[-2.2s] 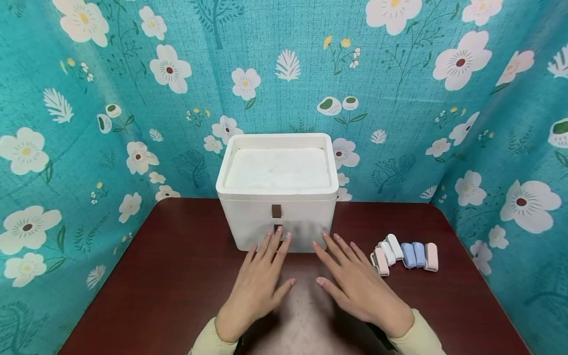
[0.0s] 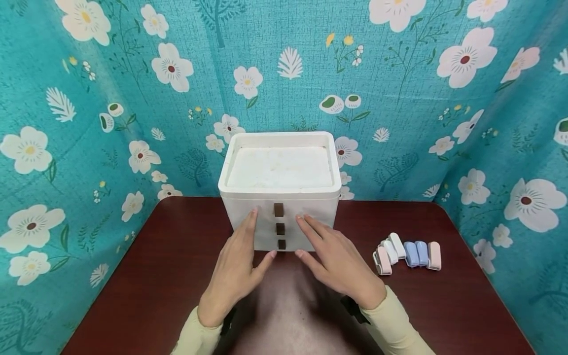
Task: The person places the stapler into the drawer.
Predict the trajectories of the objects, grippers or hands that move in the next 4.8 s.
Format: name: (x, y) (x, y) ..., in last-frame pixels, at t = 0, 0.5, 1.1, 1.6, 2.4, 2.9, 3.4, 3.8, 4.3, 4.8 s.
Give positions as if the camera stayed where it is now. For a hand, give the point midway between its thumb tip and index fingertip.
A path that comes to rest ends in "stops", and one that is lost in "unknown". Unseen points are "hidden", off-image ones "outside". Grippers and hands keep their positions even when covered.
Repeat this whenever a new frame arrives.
left hand: (270, 232) (258, 226) (239, 210) (225, 198) (228, 183) stops
right hand: (301, 235) (298, 232) (296, 226) (294, 222) (290, 223) (287, 222) (284, 218) (281, 217) (278, 220) (281, 231)

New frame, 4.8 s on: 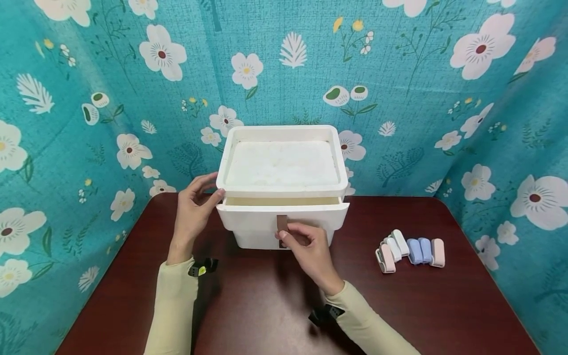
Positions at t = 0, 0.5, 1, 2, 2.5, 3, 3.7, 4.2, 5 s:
white drawer with brown tab: (282, 214) (282, 224) (281, 232) (281, 238) stops
right hand: (285, 232) (285, 250) (284, 275) (288, 289) (330, 267) (373, 242) (383, 234) (390, 239) (392, 254)

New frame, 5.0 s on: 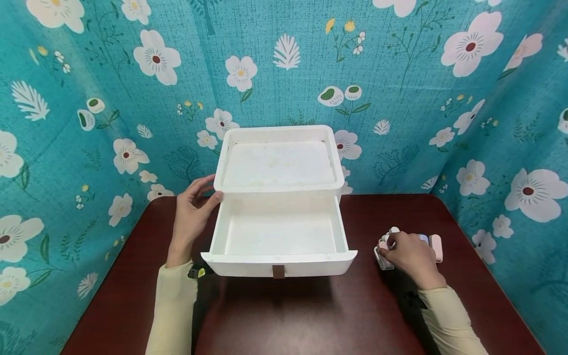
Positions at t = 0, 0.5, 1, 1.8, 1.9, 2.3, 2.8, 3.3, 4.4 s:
pink mini stapler: (384, 253) (380, 254) (381, 250) (378, 224) (378, 221) (376, 205) (356, 193) (319, 191) (252, 221)
right hand: (389, 251) (386, 255) (388, 249) (385, 224) (386, 220) (384, 203) (360, 191) (322, 189) (256, 218)

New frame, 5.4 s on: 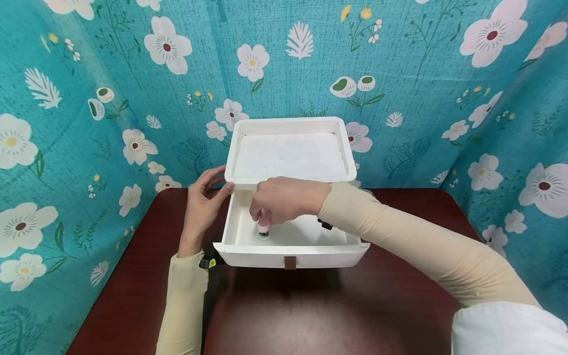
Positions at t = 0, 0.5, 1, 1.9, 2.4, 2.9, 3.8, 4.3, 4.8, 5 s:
white mini stapler: (400, 241) (400, 241) (400, 241) (400, 241) (400, 241) (397, 239) (391, 242) (389, 239) (386, 228) (385, 225)
right hand: (265, 225) (265, 213) (327, 171) (395, 217) (405, 230) (402, 234) (395, 240) (393, 237) (390, 224) (389, 222)

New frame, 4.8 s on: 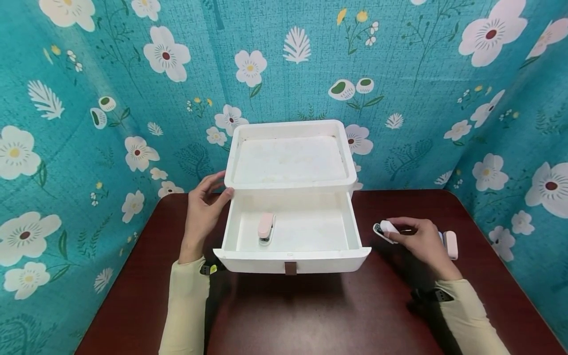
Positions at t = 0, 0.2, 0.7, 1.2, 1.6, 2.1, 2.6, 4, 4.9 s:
white mini stapler: (387, 231) (386, 228) (384, 217) (378, 201) (366, 195) (349, 186) (320, 182) (283, 225) (287, 236)
right hand: (392, 226) (391, 224) (389, 211) (382, 197) (369, 190) (350, 184) (321, 181) (285, 226) (289, 241)

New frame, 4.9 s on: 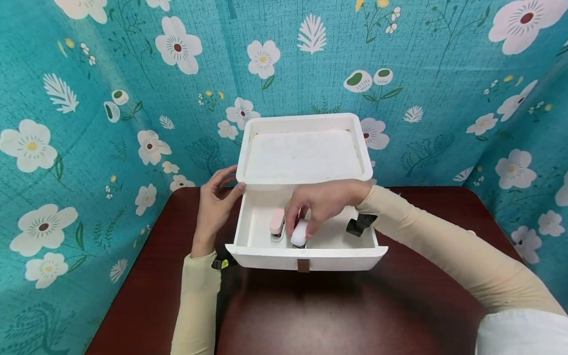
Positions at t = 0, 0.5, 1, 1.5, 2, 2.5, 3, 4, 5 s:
right hand: (302, 239) (305, 240) (298, 234) (305, 221) (337, 211) (365, 213) (381, 224) (371, 264) (335, 284)

